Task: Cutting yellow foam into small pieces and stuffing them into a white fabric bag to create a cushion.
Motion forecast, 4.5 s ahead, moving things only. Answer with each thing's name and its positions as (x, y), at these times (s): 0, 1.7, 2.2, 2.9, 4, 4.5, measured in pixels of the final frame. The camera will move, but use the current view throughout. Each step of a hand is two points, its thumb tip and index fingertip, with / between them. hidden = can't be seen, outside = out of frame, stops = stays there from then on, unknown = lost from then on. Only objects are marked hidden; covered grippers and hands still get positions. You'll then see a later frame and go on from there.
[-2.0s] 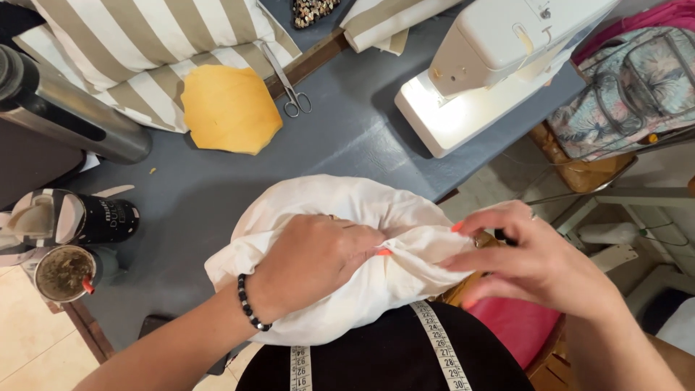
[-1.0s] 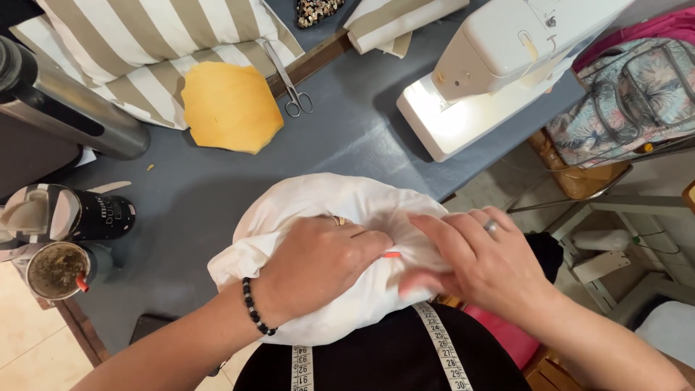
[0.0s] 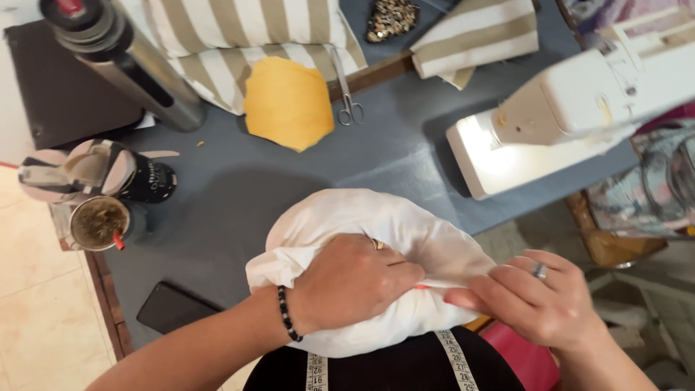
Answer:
white fabric bag stuffed with foam: (367, 267) (320, 180) (383, 253) (385, 259) (380, 248) (377, 253)
black pincushion full of pins: (391, 18) (382, 79) (418, 164) stops
left hand: (394, 273)/(392, 283) (300, 220)/(324, 213) (385, 280)/(393, 273) (413, 251)/(420, 249) (424, 247)/(431, 244) (421, 248)/(430, 249)
right hand: (445, 301)/(474, 285) (383, 109)/(395, 76) (436, 183)/(431, 177) (429, 187)/(427, 188) (454, 261)/(459, 267) (460, 269)/(467, 268)

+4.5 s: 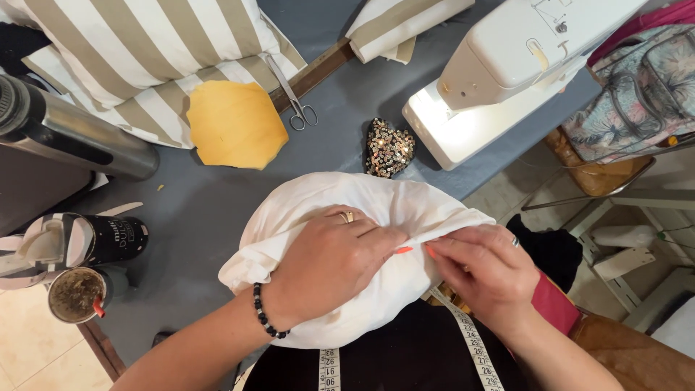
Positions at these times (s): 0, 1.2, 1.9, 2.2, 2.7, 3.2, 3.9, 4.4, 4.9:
white fabric bag stuffed with foam: (347, 254) (349, 267) (346, 249) (348, 256) (347, 286) (316, 281) (324, 273) (341, 280) (337, 283)
left hand: (387, 239)/(396, 238) (367, 260)/(402, 272) (369, 251)/(392, 254) (369, 244)/(395, 243) (331, 307)/(335, 286) (322, 359)/(288, 311) (314, 315)/(326, 310) (315, 307)/(314, 298) outside/(303, 326)
right hand: (433, 249)/(438, 246) (522, 234)/(499, 232) (385, 146)/(386, 141) (390, 141)/(393, 145) (448, 133)/(453, 128) (378, 289)/(367, 241) (355, 263)/(362, 255) (357, 279)/(352, 275) (349, 311)/(355, 302)

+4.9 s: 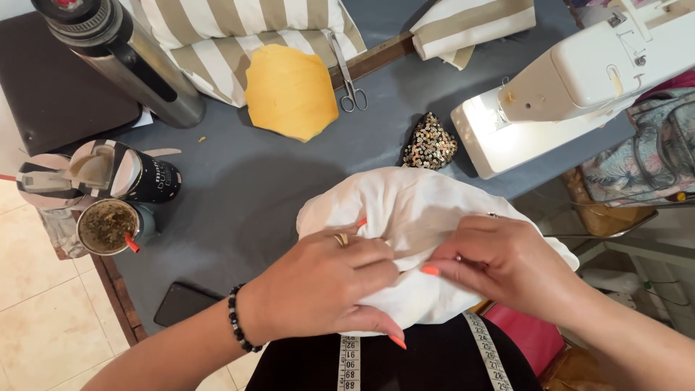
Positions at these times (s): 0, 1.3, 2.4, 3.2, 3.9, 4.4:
white fabric bag stuffed with foam: (421, 245) (428, 242) (418, 213) (419, 225) (425, 222) (404, 220)
left hand: (400, 343)/(380, 280) (401, 236)/(405, 240) (402, 207)/(405, 214) (414, 236)/(410, 223) (419, 228)/(432, 230) (337, 292)/(341, 236)
right hand: (430, 273)/(433, 267) (496, 262)/(515, 238) (429, 243)/(440, 245) (435, 249)/(441, 243) (438, 280)/(462, 226) (447, 261)/(453, 220)

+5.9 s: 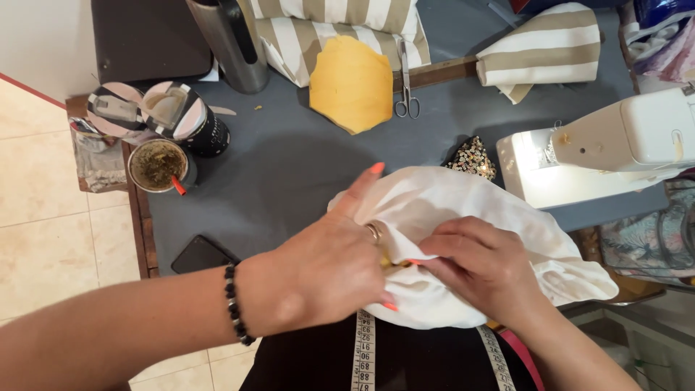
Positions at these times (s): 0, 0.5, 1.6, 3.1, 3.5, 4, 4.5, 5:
white fabric bag stuffed with foam: (462, 245) (473, 236) (444, 237) (435, 228) (437, 227) (438, 227) (455, 227) (472, 229)
left hand: (394, 301)/(362, 292) (396, 265)/(368, 225) (383, 232)/(382, 214) (348, 252)/(348, 260) (364, 245)/(360, 258) (379, 254)/(368, 248) (379, 257)/(337, 229) (396, 248)/(399, 234)
right hand: (419, 260)/(426, 251) (433, 233)/(425, 233) (473, 221)/(450, 239) (411, 257)/(422, 250) (430, 254)/(420, 221) (406, 289)/(404, 233) (407, 245)/(406, 238) (407, 251)/(412, 240)

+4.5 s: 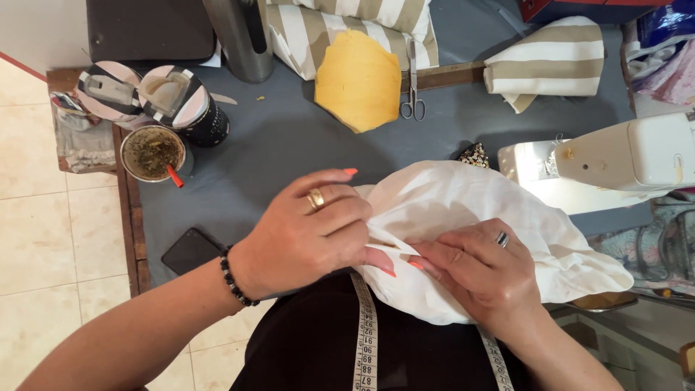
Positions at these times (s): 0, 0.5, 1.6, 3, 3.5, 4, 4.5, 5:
white fabric bag stuffed with foam: (476, 241) (493, 245) (510, 254) (511, 254) (529, 250) (546, 259) (520, 248) (499, 251)
left hand: (397, 268)/(354, 236) (414, 259)/(417, 245) (421, 265)/(423, 255) (473, 263)/(486, 263) (477, 250)/(485, 250) (466, 215)/(476, 254) (519, 300)/(494, 275) (470, 288)/(464, 294)
right hand: (422, 255)/(421, 248) (423, 263)/(430, 252) (495, 247)/(495, 241) (585, 357)/(631, 379) outside (554, 339)/(564, 322) (523, 233)/(529, 244) (505, 292)/(487, 259)

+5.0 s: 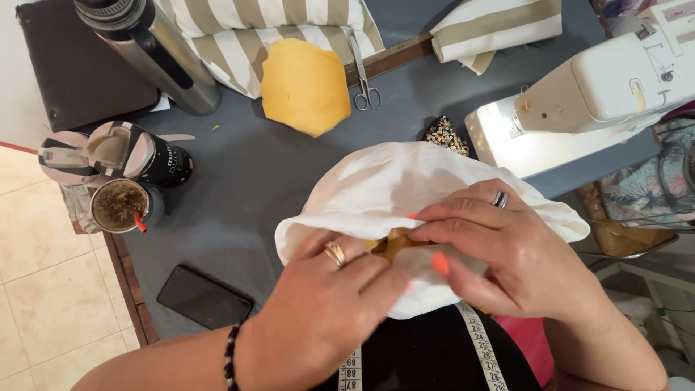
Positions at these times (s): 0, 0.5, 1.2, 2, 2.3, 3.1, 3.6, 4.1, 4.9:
left hand: (396, 269)/(393, 276) (390, 266)/(381, 273) (379, 260)/(380, 267) (390, 273)/(376, 273) (406, 306)/(397, 306) (351, 333)/(346, 326) (342, 271)/(326, 260) (368, 299)/(321, 256) (387, 330)/(355, 273)
right hand: (434, 265)/(415, 236) (417, 271)/(420, 257) (421, 291)/(422, 235) (433, 290)/(432, 255) (436, 282)/(422, 275) (422, 330)/(431, 310) (416, 272)/(423, 261) (418, 269)/(423, 261) (412, 275)/(420, 262)

